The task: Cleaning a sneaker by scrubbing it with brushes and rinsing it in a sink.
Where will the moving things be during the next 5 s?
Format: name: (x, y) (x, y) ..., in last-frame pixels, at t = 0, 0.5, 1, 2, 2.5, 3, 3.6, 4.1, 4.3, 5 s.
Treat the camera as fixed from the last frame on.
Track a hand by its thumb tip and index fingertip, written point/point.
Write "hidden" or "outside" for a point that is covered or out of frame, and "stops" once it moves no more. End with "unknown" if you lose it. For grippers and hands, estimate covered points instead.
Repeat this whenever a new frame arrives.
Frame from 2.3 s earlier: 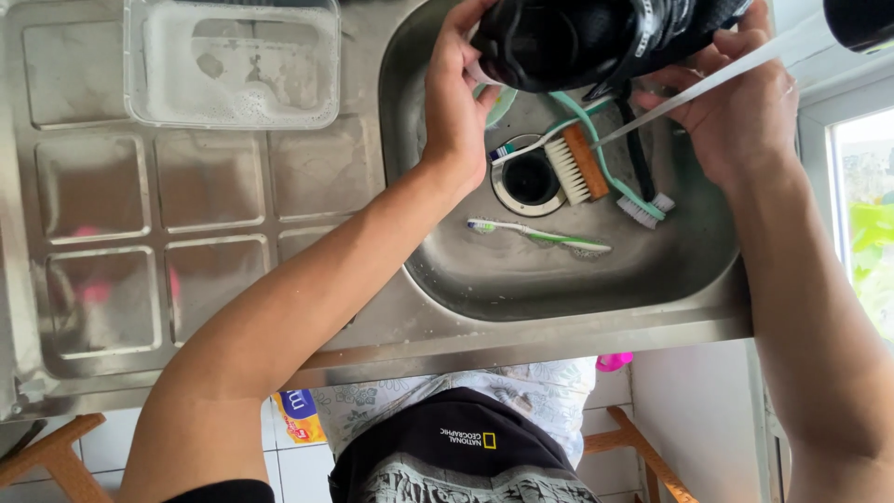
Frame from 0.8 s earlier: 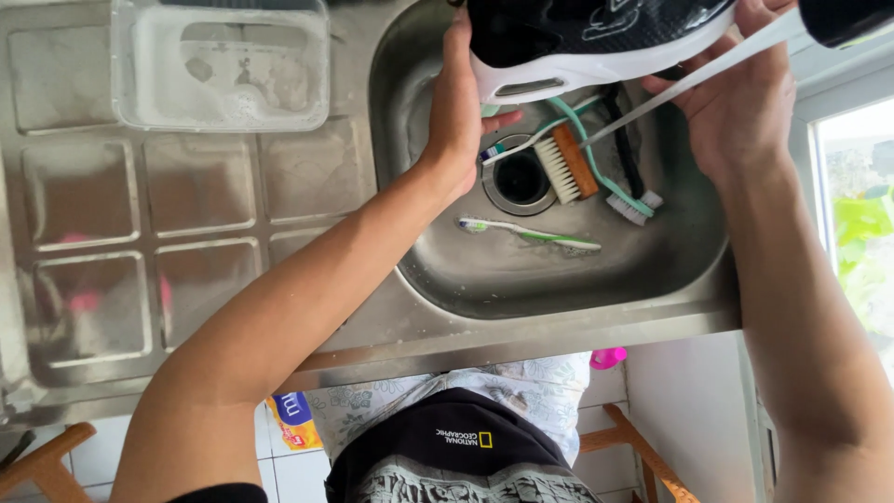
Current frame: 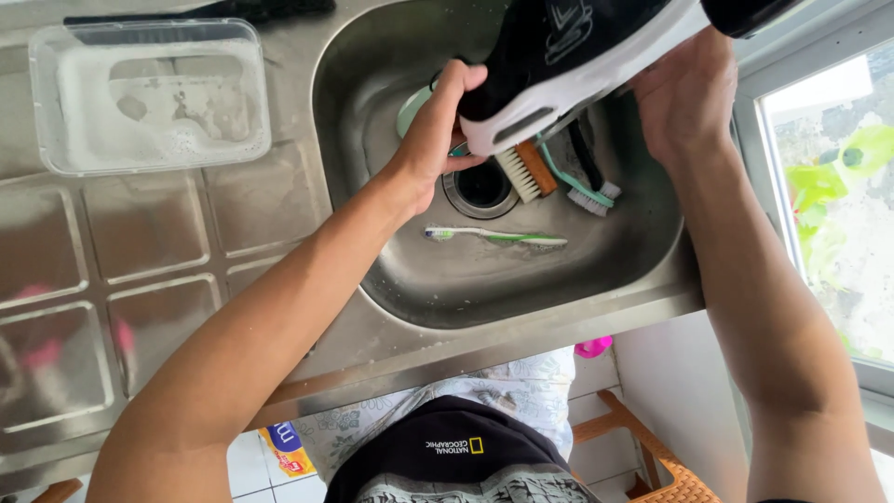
black sneaker with white sole: (576, 59) (525, 154) (510, 168) (497, 141) (454, 51) (413, 23) (429, 38) (386, 32) (369, 46) (524, 92)
left hand: (474, 74)/(492, 92) (527, 104)/(517, 90) (544, 126)/(510, 100) (479, 33)/(480, 27) (409, 141)/(350, 69) (342, 94)/(295, 46) (393, 132)/(341, 58) (322, 99)/(318, 56) (280, 85)/(308, 51) (529, 100)/(488, 68)
right hand: (705, 8)/outside (561, 73)/(540, 31) (558, 62)/(525, 63) (515, 168)/(498, 121) (539, 70)/(463, 86) (591, 46)/(463, 74) (594, 47)/(471, 95) (555, 85)/(465, 138) (520, 133)/(488, 168) (558, 47)/(557, 72)

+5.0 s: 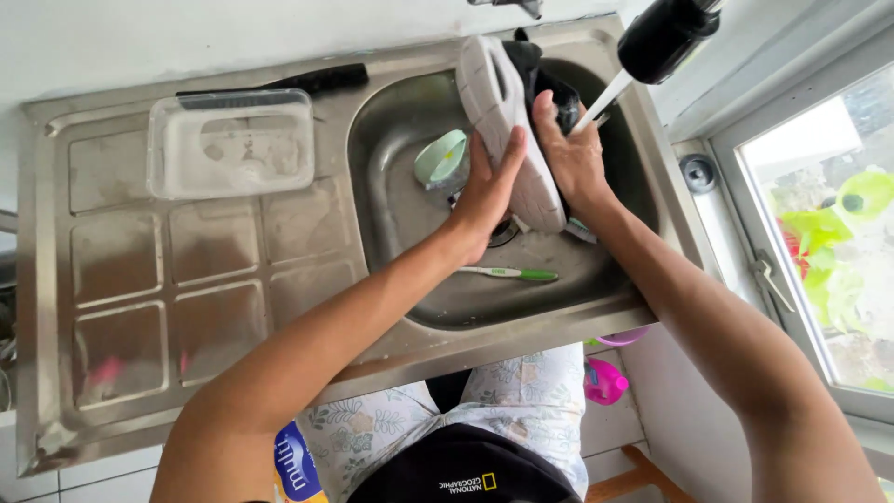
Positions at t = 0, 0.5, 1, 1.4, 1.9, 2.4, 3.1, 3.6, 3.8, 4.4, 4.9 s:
black sneaker with white sole: (517, 129) (513, 134) (526, 142) (532, 142) (530, 138) (536, 133) (519, 155) (535, 159) (526, 156) (521, 169) (524, 127)
left hand: (515, 128)/(490, 114) (508, 143)/(512, 142) (500, 138)/(515, 145) (524, 153)/(520, 125) (527, 158)/(501, 104) (532, 172)/(510, 130) (494, 140)/(497, 168) (509, 146)/(512, 160) (503, 139)/(510, 170) (490, 132)/(518, 159) (521, 137)/(473, 63)
right hand: (541, 94)/(544, 114) (569, 76)/(572, 121) (552, 124)/(599, 147) (539, 98)/(572, 118) (555, 96)/(585, 137) (573, 85)/(552, 104) (567, 96)/(558, 81) (569, 137)/(565, 117) (574, 131)/(569, 136) (551, 126)/(553, 151) (564, 98)/(555, 127)

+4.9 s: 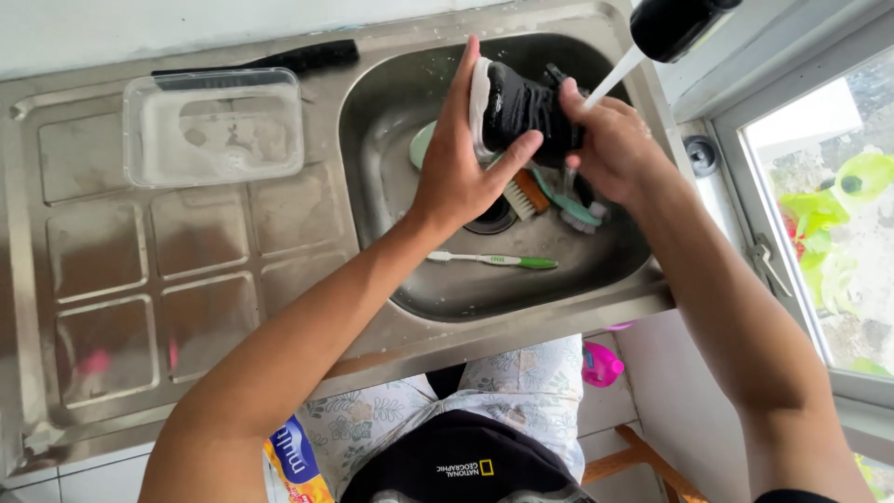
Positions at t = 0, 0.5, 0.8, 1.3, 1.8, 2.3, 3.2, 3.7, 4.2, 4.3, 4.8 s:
black sneaker with white sole: (522, 115) (523, 141) (562, 164) (551, 152) (555, 156) (558, 156) (538, 96) (491, 94) (464, 96) (463, 106) (471, 116)
left hand: (520, 126)/(468, 46) (522, 63)/(502, 101) (574, 71)/(551, 124) (553, 96)/(562, 106) (549, 104)/(529, 93) (568, 152)/(522, 87) (516, 136)/(484, 101) (485, 169)/(424, 119) (421, 132)/(440, 145) (414, 136)/(428, 148) (429, 136)/(434, 148)
right hand: (563, 84)/(553, 115) (592, 58)/(578, 127) (601, 53)/(573, 81) (565, 104)/(562, 68) (587, 78)/(583, 65) (577, 44)/(580, 47) (599, 55)/(560, 71) (513, 110)/(472, 133) (467, 137)/(476, 99) (468, 130)/(477, 93) (485, 90)/(461, 67)

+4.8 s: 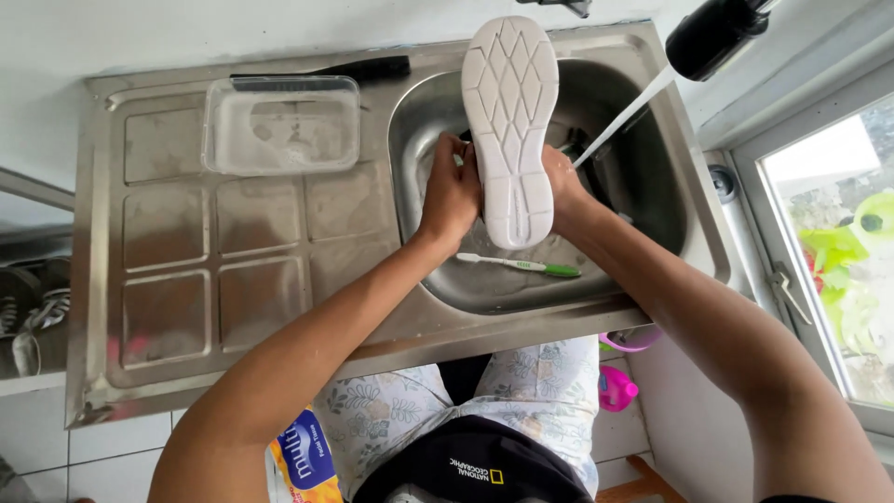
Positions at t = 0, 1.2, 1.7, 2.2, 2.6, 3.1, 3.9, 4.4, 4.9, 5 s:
black sneaker with white sole: (510, 129) (490, 127) (477, 139) (468, 150) (512, 124) (489, 138) (439, 117) (421, 105) (491, 102) (489, 107)
left hand: (468, 147)/(471, 158) (477, 123)/(504, 146) (475, 165)/(487, 167) (473, 160)/(483, 168) (427, 104)/(475, 178) (448, 118)/(467, 120) (439, 101)/(407, 119) (435, 89)/(367, 82) (432, 102)/(416, 107) (441, 119)/(424, 112)
right hand: (528, 103)/(504, 85) (491, 176)/(515, 73) (482, 194)/(505, 95) (469, 209)/(487, 95) (537, 131)/(527, 102) (522, 108)/(511, 135) (539, 129)/(547, 166) (530, 118)/(506, 124) (517, 110)/(531, 138) (509, 122)/(523, 142)

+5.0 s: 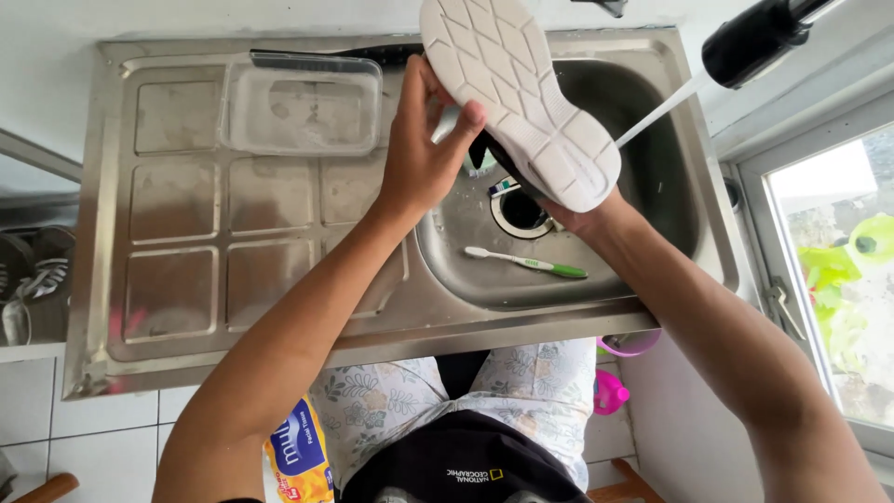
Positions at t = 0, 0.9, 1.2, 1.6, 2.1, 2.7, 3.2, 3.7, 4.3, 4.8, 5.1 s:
black sneaker with white sole: (520, 101) (498, 140) (496, 134) (490, 123) (515, 88) (528, 96) (512, 97) (515, 106) (376, 72) (123, 51) (130, 20)
left hand: (478, 109)/(456, 101) (482, 119)/(459, 59) (498, 127)/(454, 61) (518, 139)/(458, 54) (483, 95)/(496, 77) (501, 153)/(487, 69) (507, 155)/(462, 75) (496, 166)/(472, 79) (337, 144)/(294, 57) (81, 104)/outside (87, 84)/(23, 11)
right hand: (534, 119)/(546, 140) (538, 196)/(528, 183) (559, 175)/(544, 165) (505, 189)/(512, 128) (521, 157)/(533, 97) (547, 133)/(548, 127) (578, 127)/(538, 102) (532, 135)/(534, 111) (516, 154)/(492, 159) (495, 174)/(484, 195) (488, 177)/(479, 205)

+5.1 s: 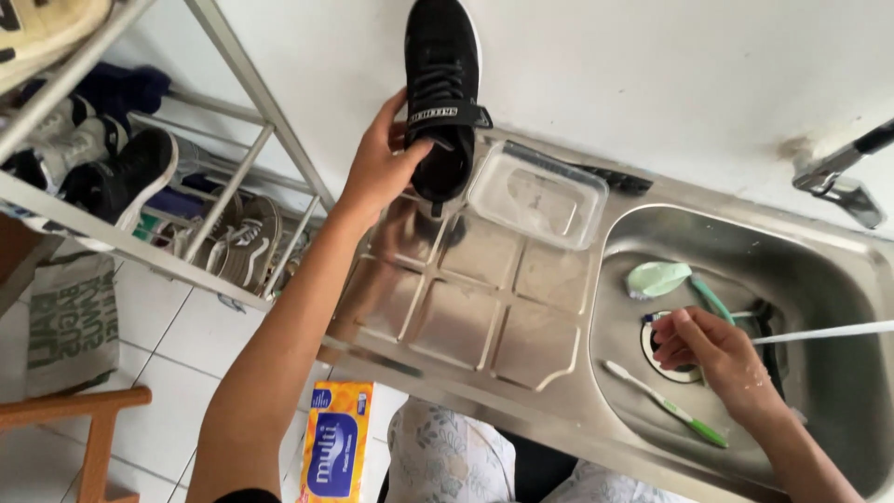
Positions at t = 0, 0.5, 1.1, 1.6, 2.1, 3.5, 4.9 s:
left hand: (428, 143)/(413, 88) (429, 147)/(417, 98) (663, 343)/(727, 287) (659, 380)/(690, 343) (667, 366)/(660, 362) (683, 350)/(680, 337) (667, 380)/(675, 370)
right hand: (678, 314)/(653, 333) (661, 317)/(641, 333) (700, 397)/(686, 325) (707, 379)/(703, 332) (680, 369)/(658, 354) (714, 355)/(730, 363) (692, 375)/(692, 373)

